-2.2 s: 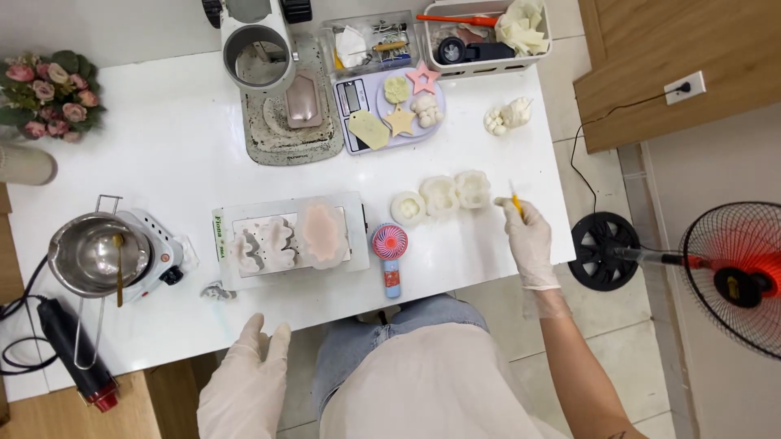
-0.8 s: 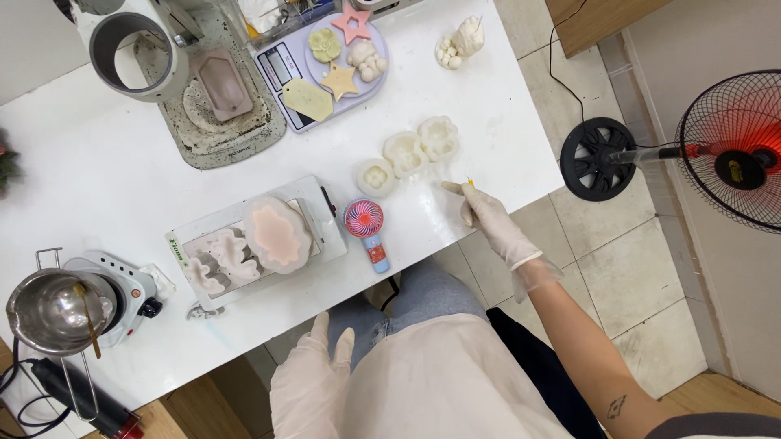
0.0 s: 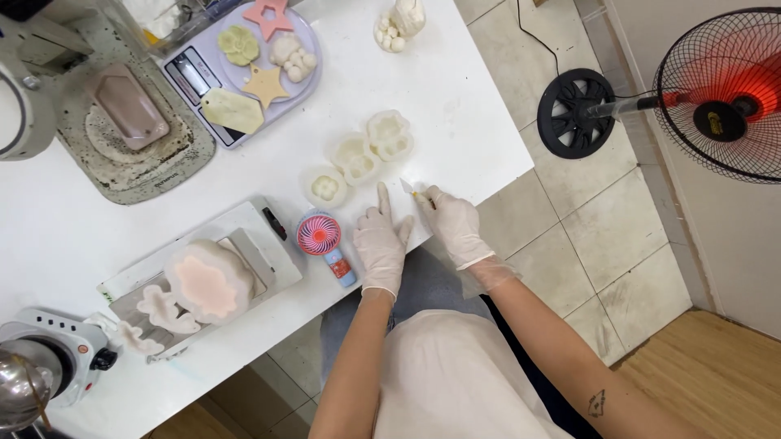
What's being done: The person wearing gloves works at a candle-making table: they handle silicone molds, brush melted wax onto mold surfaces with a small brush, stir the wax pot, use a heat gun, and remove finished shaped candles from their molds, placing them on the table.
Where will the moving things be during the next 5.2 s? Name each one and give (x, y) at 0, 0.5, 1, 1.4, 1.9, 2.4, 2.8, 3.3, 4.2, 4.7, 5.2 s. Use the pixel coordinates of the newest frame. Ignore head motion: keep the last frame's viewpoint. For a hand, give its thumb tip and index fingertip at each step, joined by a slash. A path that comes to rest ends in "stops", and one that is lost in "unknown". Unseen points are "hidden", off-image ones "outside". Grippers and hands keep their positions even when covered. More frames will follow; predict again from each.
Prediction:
yellow-handled craft knife: (416, 194) (411, 198) (412, 200) (408, 197) (278, 286) outside (17, 436) outside (200, 253) (247, 278) (285, 323)
large silicone mold with pink wax: (207, 282) (207, 282) (207, 282) (207, 282) (207, 282) (207, 282) (207, 282) (207, 282) (226, 309) (253, 325) (290, 379)
left hand: (410, 221)/(376, 183) (413, 220)/(386, 180) (414, 217)/(388, 181) (410, 219)/(386, 183) (304, 287)/(252, 274) outside (15, 436)/(6, 413) outside (250, 351)/(274, 310) (234, 347)/(281, 298) (270, 397)/(298, 351)
right hand: (418, 199)/(427, 201) (414, 201)/(423, 204) (410, 200)/(420, 203) (413, 204)/(420, 202) (275, 291)/(283, 277) outside outside/(39, 419) outside/(49, 433) (168, 264)/(176, 279) (219, 295)/(222, 299) (258, 343)/(264, 345)

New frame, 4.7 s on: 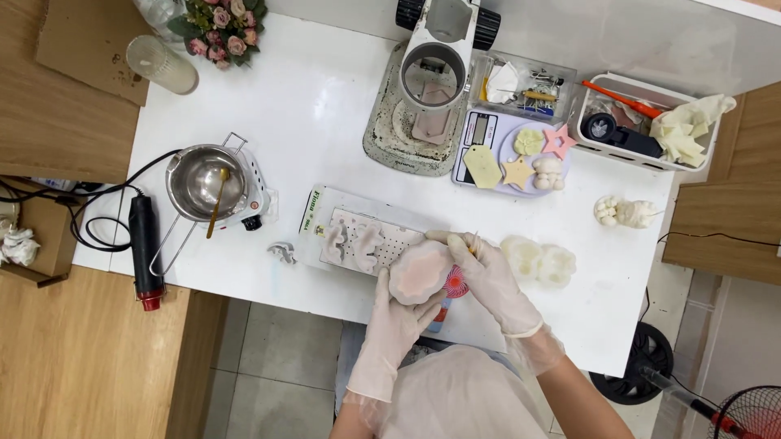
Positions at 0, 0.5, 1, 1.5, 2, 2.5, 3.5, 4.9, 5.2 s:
yellow-handled craft knife: (472, 248) (473, 296) (359, 343) (309, 241) (212, 239) (193, 244) (196, 233) (221, 219) (202, 236)
large silicone mold with pink wax: (420, 272) (420, 329) (307, 372) (181, 215) (187, 210) (193, 213) (183, 212) (171, 215) (173, 217)
left hand: (381, 270)/(420, 268) (378, 325)/(409, 313) (277, 345)/(347, 352) (144, 203)/(199, 189) (146, 197)/(179, 178) (155, 202)/(183, 180) (146, 198)/(171, 179) (135, 206)/(160, 185) (135, 206)/(160, 185)
right hand: (450, 241)/(430, 241) (448, 291)/(429, 292) (329, 334)/(321, 323) (289, 246)/(315, 249) (218, 262)/(218, 228) (200, 262)/(200, 241) (197, 247)/(215, 247) (222, 232)/(237, 230) (204, 248)/(217, 257)

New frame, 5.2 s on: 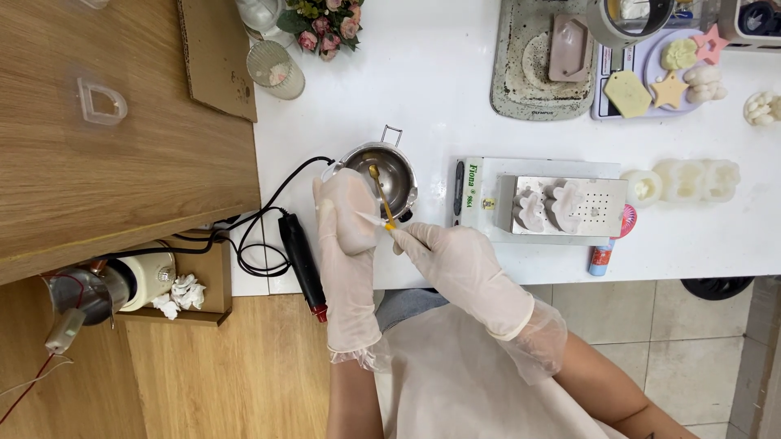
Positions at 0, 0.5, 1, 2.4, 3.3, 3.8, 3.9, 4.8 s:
yellow-handled craft knife: (388, 226) (390, 219) (388, 227) (420, 219) (429, 192) (427, 192) (420, 190) (411, 230)
large silicone mold with pink wax: (353, 210) (354, 211) (357, 213) (338, 225) (342, 226) (344, 228) stops
left hand: (323, 205)/(319, 178) (325, 205)/(322, 179) (325, 206)/(334, 179) (306, 220)/(310, 195) (309, 222)/(315, 198) (309, 224)/(318, 197) (311, 225)/(329, 195) (308, 220)/(346, 197)
right hand: (399, 238)/(403, 245) (399, 232)/(406, 241) (398, 240)/(402, 239) (424, 214)/(429, 249) (432, 198)/(452, 213) (428, 200)/(445, 207) (430, 205)/(440, 206) (420, 245)/(426, 238)

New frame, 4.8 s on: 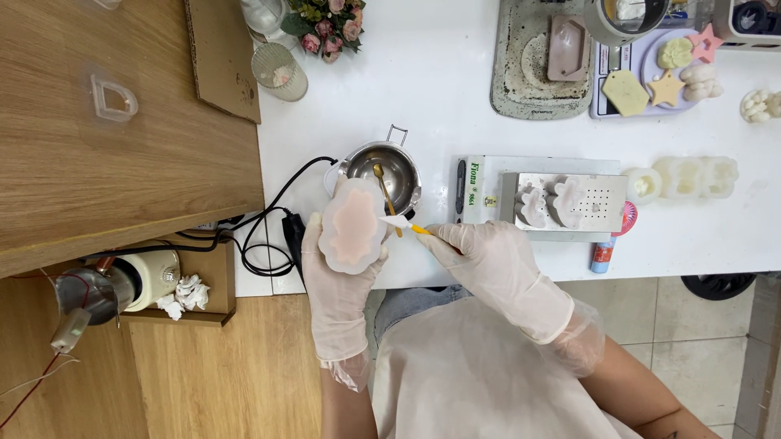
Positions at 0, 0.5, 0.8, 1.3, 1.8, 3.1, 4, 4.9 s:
yellow-handled craft knife: (416, 228) (413, 221) (411, 219) (412, 218) (413, 218) (409, 221) (412, 211) (394, 211)
large silicone mold with pink wax: (354, 224) (356, 223) (357, 224) (358, 227) (359, 233) (351, 242) stops
left hand: (314, 219)/(350, 196) (316, 215)/(343, 179) (317, 216)/(346, 180) (319, 218)/(349, 184) (321, 221)/(353, 193) (317, 221)/(356, 201) (324, 220)/(364, 204) (320, 223)/(350, 210)
right hand: (425, 243)/(430, 236) (420, 236)/(431, 233) (419, 233)/(430, 228) (419, 230)/(430, 225) (421, 230)/(433, 226) (415, 233)/(425, 227) (417, 221)/(425, 220) (400, 221)/(413, 227)

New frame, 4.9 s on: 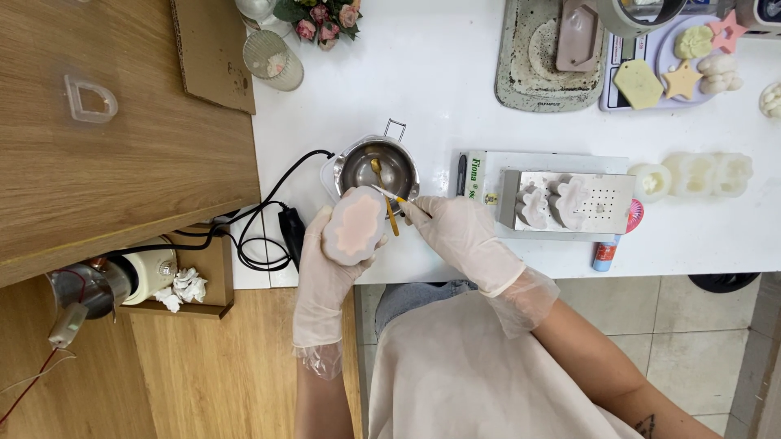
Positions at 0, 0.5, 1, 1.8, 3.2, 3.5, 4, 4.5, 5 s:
yellow-handled craft knife: (399, 200) (403, 205) (399, 218) (401, 208) (406, 210) (407, 206) (421, 189) (429, 195) (435, 191)
right hand: (405, 211)/(418, 217) (408, 214)/(417, 224) (406, 228)/(416, 236) (408, 221)/(416, 231) (414, 220)/(424, 230) (412, 215)/(423, 227) (425, 189)/(430, 221) (434, 197)/(445, 229) (436, 193)/(448, 221)

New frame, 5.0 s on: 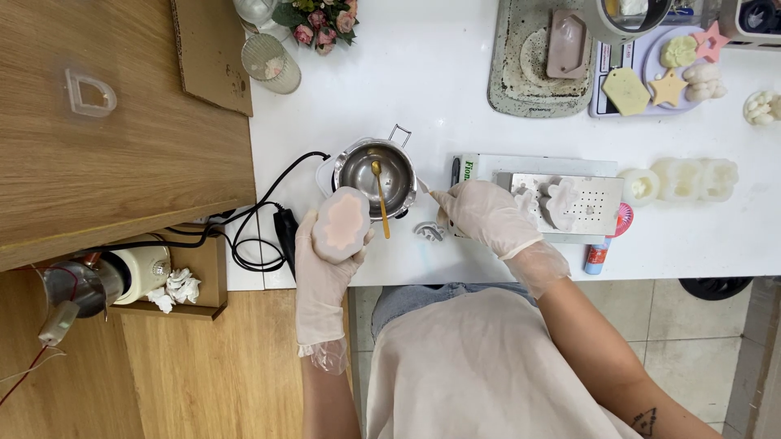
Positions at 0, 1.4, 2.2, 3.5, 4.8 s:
yellow-handled craft knife: (432, 194) (383, 239) (388, 232) (386, 222) (386, 220)
large silicone mold with pink wax: (342, 224) (328, 201) (337, 206) stops
left hand: (310, 212)/(344, 206) (291, 204)/(306, 171) (299, 205)/(324, 184) (301, 206)/(326, 193) (305, 202)/(335, 186)
right hand: (434, 196)/(446, 223) (391, 249)/(407, 252) (393, 242)/(411, 244) (391, 231)/(407, 235) (390, 228)/(405, 230)

